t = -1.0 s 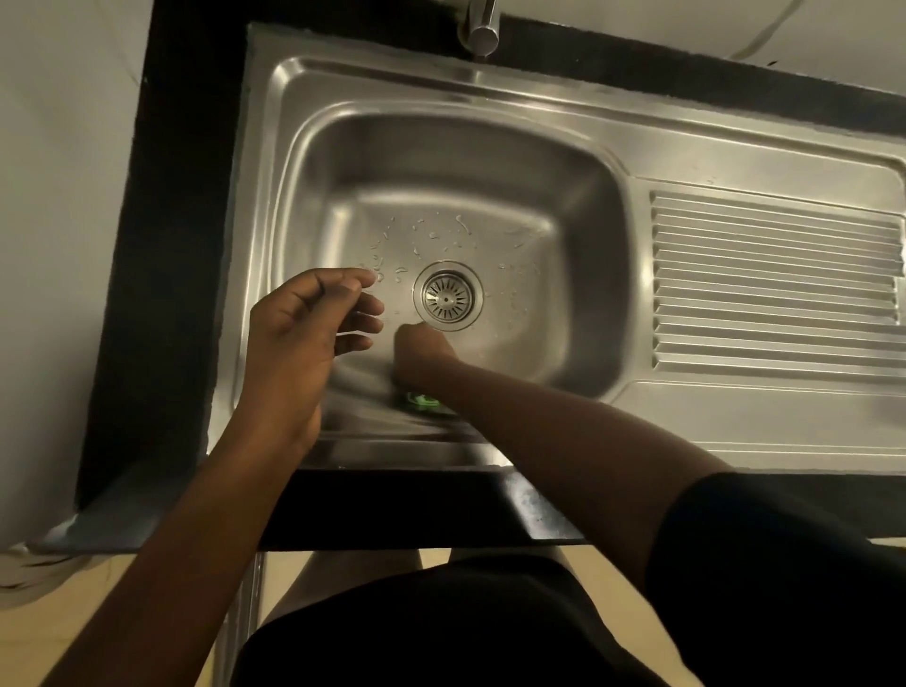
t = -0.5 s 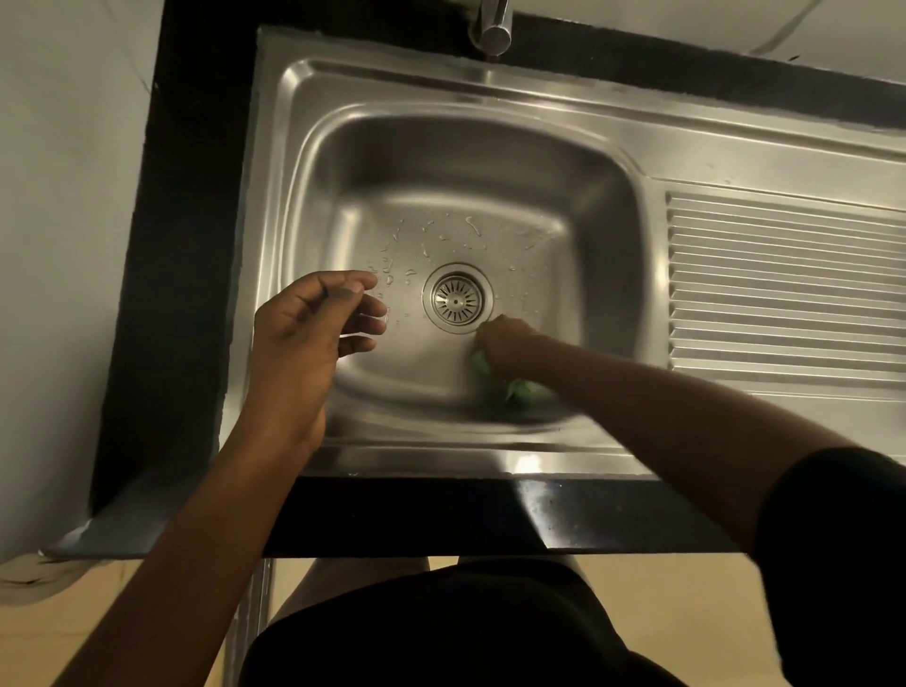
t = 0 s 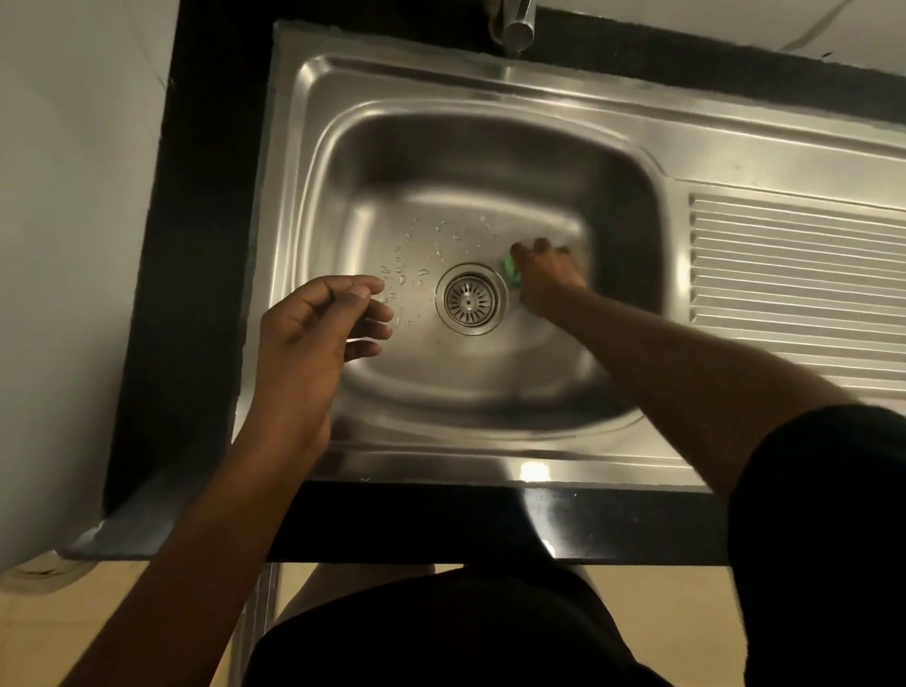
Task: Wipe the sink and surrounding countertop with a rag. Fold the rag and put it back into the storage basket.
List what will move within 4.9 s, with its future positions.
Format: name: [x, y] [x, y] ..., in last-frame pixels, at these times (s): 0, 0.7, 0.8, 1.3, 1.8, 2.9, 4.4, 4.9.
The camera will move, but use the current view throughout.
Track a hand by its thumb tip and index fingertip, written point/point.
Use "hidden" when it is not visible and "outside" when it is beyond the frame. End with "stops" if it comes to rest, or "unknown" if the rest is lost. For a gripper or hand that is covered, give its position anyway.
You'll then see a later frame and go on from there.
green rag: [515, 266] [562, 229] [546, 215] [380, 348] [523, 310] [503, 394] [809, 547] outside
left hand: [358, 293]/[381, 287] [338, 292]/[360, 285] [327, 292]/[348, 283] [329, 292]/[349, 282] [312, 292]/[332, 283] [324, 297]/[347, 287] [799, 487]/[795, 468] outside
right hand: [530, 283]/[522, 258] [556, 259]/[572, 231] [533, 248]/[544, 220] [398, 346]/[376, 337] [541, 323]/[525, 317] [525, 396]/[511, 397] outside/[862, 587] outside

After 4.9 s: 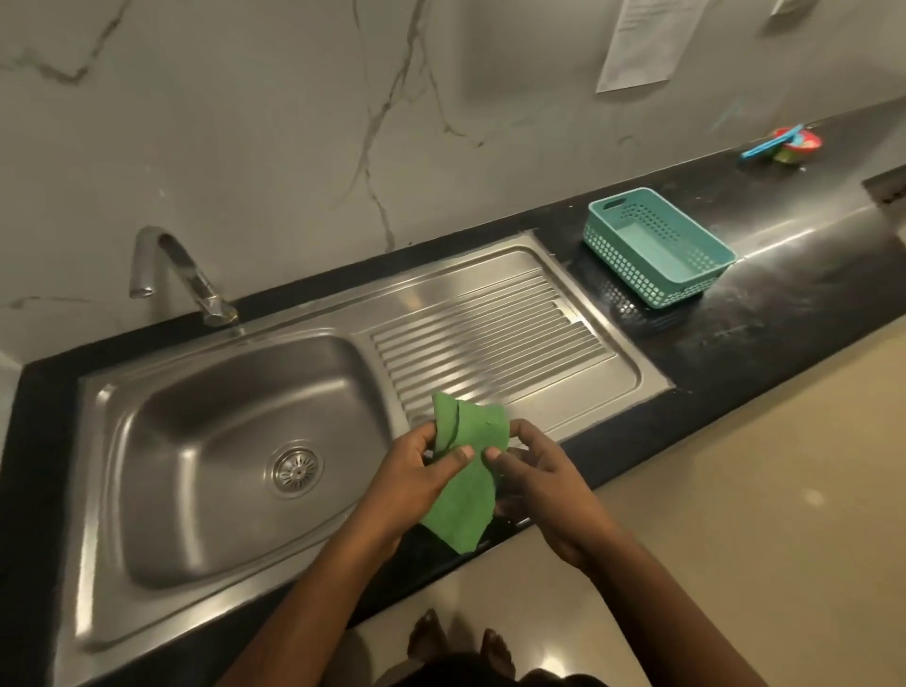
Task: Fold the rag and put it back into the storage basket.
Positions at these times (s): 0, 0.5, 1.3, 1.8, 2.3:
green rag: [466, 470] [583, 439] [757, 350] [733, 244] [691, 224]
left hand: [469, 445]/[470, 423] [574, 430]/[562, 390] [733, 341]/[718, 307] [716, 223]/[714, 219] [676, 185]/[695, 195]
right hand: [494, 448]/[484, 433] [613, 423]/[610, 379] [787, 349]/[769, 292] [758, 243]/[732, 197] [699, 223]/[666, 191]

